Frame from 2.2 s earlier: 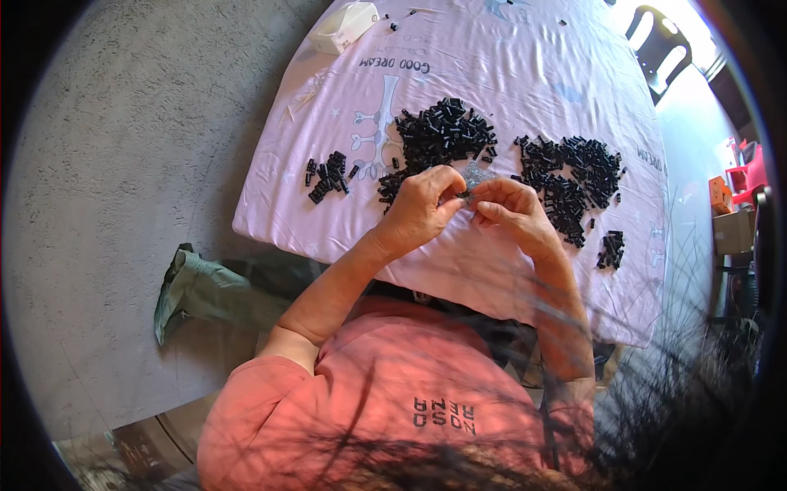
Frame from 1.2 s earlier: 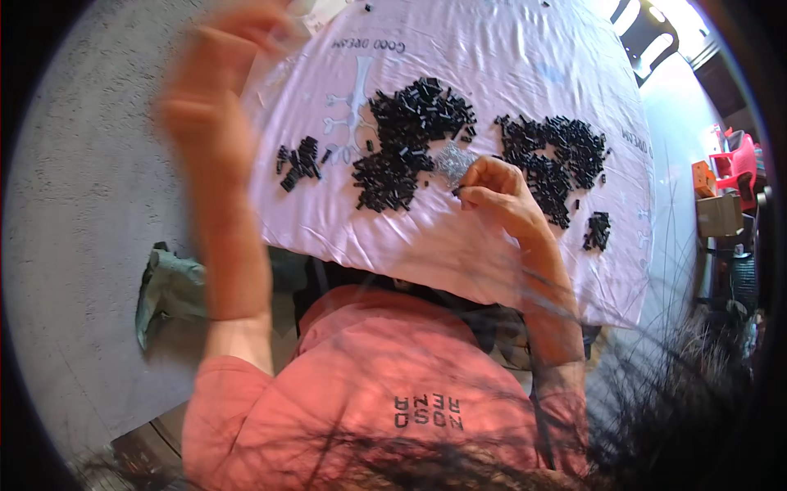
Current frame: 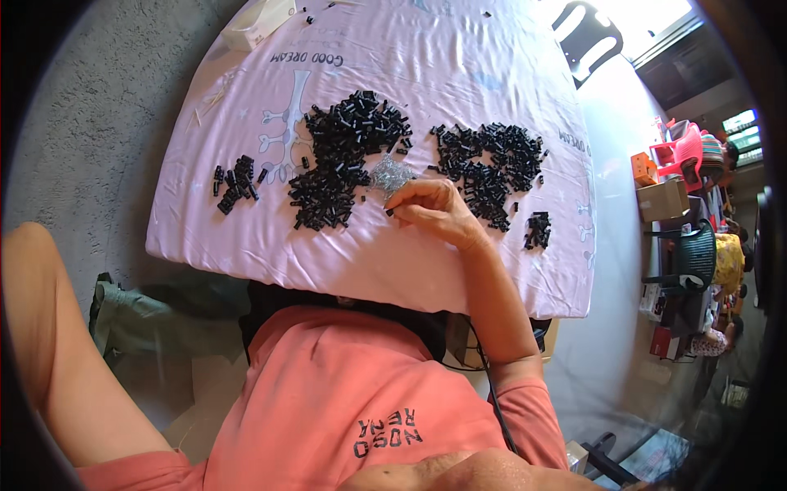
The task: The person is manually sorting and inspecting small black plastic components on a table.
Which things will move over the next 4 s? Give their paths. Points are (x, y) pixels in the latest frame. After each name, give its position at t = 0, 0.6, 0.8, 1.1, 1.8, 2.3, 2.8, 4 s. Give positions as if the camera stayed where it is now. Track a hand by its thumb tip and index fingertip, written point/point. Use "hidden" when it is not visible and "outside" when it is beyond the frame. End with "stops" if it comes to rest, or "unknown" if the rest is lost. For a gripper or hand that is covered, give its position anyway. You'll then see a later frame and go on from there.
black plastic tube: (390, 212) (391, 212) (390, 207) (392, 202) (402, 187) (401, 184) (409, 177) (407, 177)
right hand: (400, 214)/(388, 210) (401, 212)/(391, 210) (399, 210)/(391, 206) (402, 205)/(393, 199) (407, 190)/(401, 182) (407, 187)/(402, 180) (416, 180)/(411, 171) (414, 180)/(409, 171)

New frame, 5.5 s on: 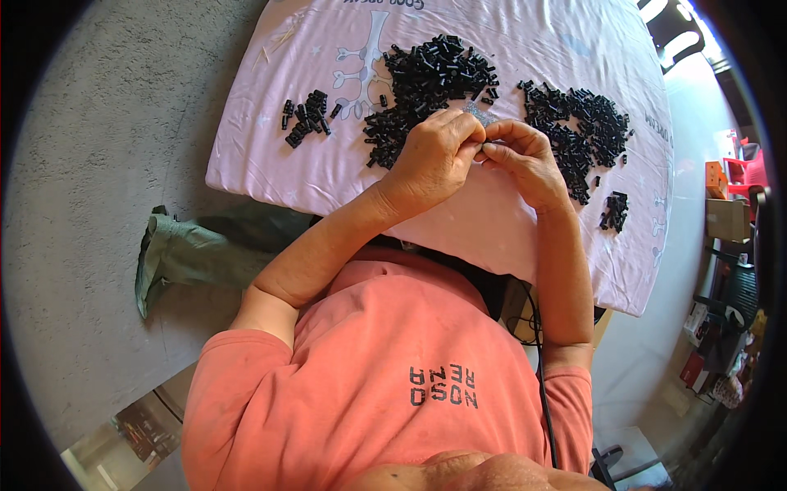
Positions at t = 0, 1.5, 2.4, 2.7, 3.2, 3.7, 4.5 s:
left hand: (471, 141)/(474, 136) (452, 164)/(454, 156) (460, 134)/(460, 131) (467, 131)/(466, 128) (464, 136)/(465, 132) (459, 146)/(462, 139) (460, 152)/(467, 144)

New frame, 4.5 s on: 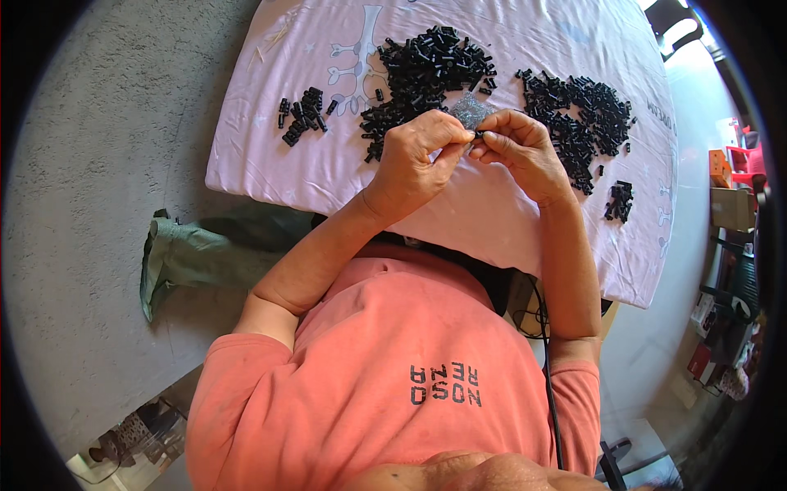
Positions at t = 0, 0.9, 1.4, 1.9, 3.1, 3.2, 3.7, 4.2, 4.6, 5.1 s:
black plastic tube: (478, 134) (479, 141) (476, 149) (480, 153) (332, 108) (333, 107) hidden hidden hidden hidden
black plastic tube: (379, 95) (379, 95) (379, 95) (379, 95) (379, 95) (379, 95) (379, 95) (379, 95) (379, 95) (434, 111)
left hand: (459, 144)/(466, 135) (464, 148)/(468, 140) (469, 167)/(483, 139) (475, 168)/(486, 148) (343, 107)/(342, 90) (338, 109)/(338, 94) (354, 97)/(355, 89) (332, 102)/(337, 97) (372, 97)/(382, 90) (426, 115)/(426, 107)
right hand: (487, 133)/(478, 126) (485, 141)/(479, 131) (484, 148)/(474, 116) (485, 151)/(474, 118) (496, 133)/(482, 103) (496, 133)/(482, 105) (495, 135)/(479, 110) (491, 135)/(476, 111) (493, 132)/(478, 111) (487, 133)/(481, 121)

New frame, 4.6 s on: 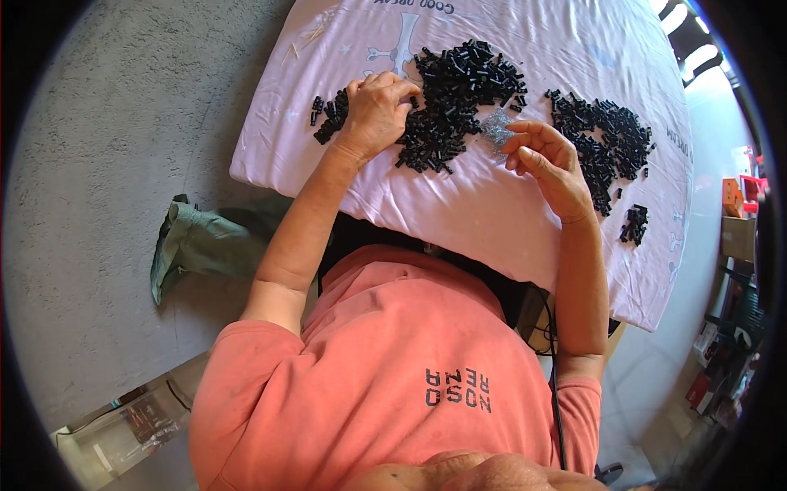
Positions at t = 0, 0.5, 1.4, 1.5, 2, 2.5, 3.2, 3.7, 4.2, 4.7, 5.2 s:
black plastic tube: (414, 102) (468, 124) (536, 125) (532, 123) (516, 139) (510, 150) (514, 145) (512, 143) (510, 145) stops
small black plastic cap: hidden hidden hidden hidden hidden hidden hidden hidden (488, 136) (497, 143) (499, 150)
left hand: (406, 104)/(416, 98) (459, 127)/(459, 118) (494, 161)/(497, 158) (494, 161)/(495, 161) (496, 142)/(494, 134) (504, 153)/(498, 143) (460, 126)/(467, 122) (461, 130)/(466, 123) (478, 139)/(487, 130) (493, 151)/(496, 141) (492, 155)/(494, 150)
right hand: (522, 149)/(508, 127) (515, 149)/(510, 137) (541, 127)/(531, 112) (535, 131)/(526, 115) (523, 137)/(513, 134) (514, 149)/(504, 144) (522, 143)/(514, 138) (521, 143)/(513, 138) (519, 146)/(510, 139) (517, 147)/(507, 140) (514, 148)/(504, 142)

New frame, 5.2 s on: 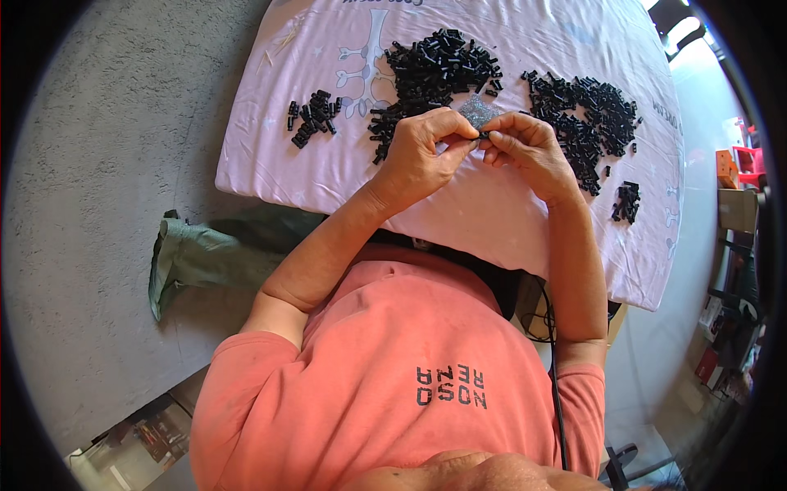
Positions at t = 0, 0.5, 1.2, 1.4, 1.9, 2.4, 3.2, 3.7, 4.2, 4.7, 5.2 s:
black plastic tube: (484, 135) (483, 138) (484, 143) (482, 148) (483, 151) (480, 158) (337, 106) hidden hidden hidden hidden
small black plastic cap: (477, 137) (478, 144) (480, 151) (480, 155) (482, 158) hidden hidden hidden hidden hidden hidden
black plastic tube: hidden hidden hidden hidden hidden hidden hidden (429, 108) (469, 128) (506, 112) (497, 118)
left hand: (470, 143)/(470, 137) (470, 147)/(471, 142) (478, 158)/(483, 129) (477, 158)/(491, 130) (480, 164)/(488, 144) (477, 170)/(483, 152) (342, 108)/(342, 93) (429, 115)/(434, 107) (461, 133)/(464, 125) (464, 136)/(468, 135) (456, 149)/(460, 144)
right hand: (492, 134)/(481, 129) (491, 136)/(480, 131) (490, 139)/(479, 129) (489, 140)/(479, 112) (488, 145)/(476, 116) (486, 156)/(472, 123) (504, 124)/(492, 107) (504, 122)/(495, 111) (488, 136)/(486, 118) (514, 112)/(507, 107) (505, 120)/(500, 113)

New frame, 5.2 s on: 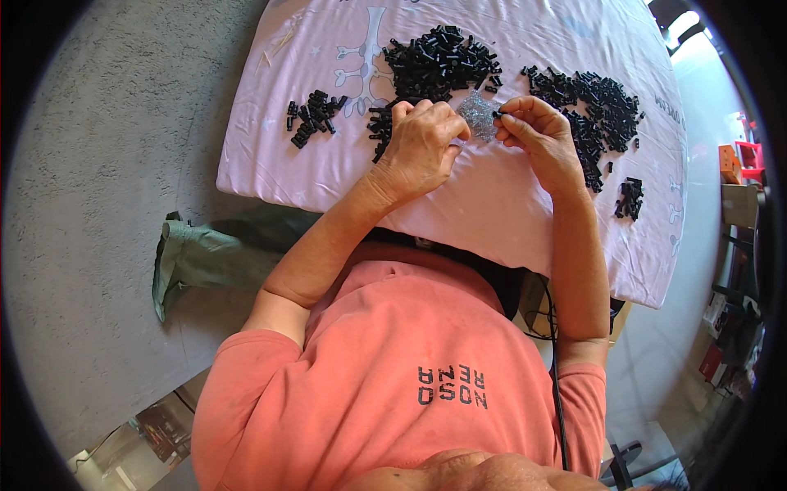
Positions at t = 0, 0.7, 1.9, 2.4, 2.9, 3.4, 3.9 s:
black plastic tube: (497, 114) (491, 124) (490, 127) stops
small black plastic cap: hidden hidden hidden hidden hidden (454, 119) (472, 129)
left hand: (457, 146)/(460, 142) (471, 132)/(468, 125) (411, 103)/(414, 97) (440, 109)/(448, 103) (442, 119)/(452, 110) (450, 124)/(453, 116) (462, 132)/(465, 123)
right hand: (505, 117)/(500, 109) (498, 127)/(493, 117) (498, 129)/(493, 122) stops

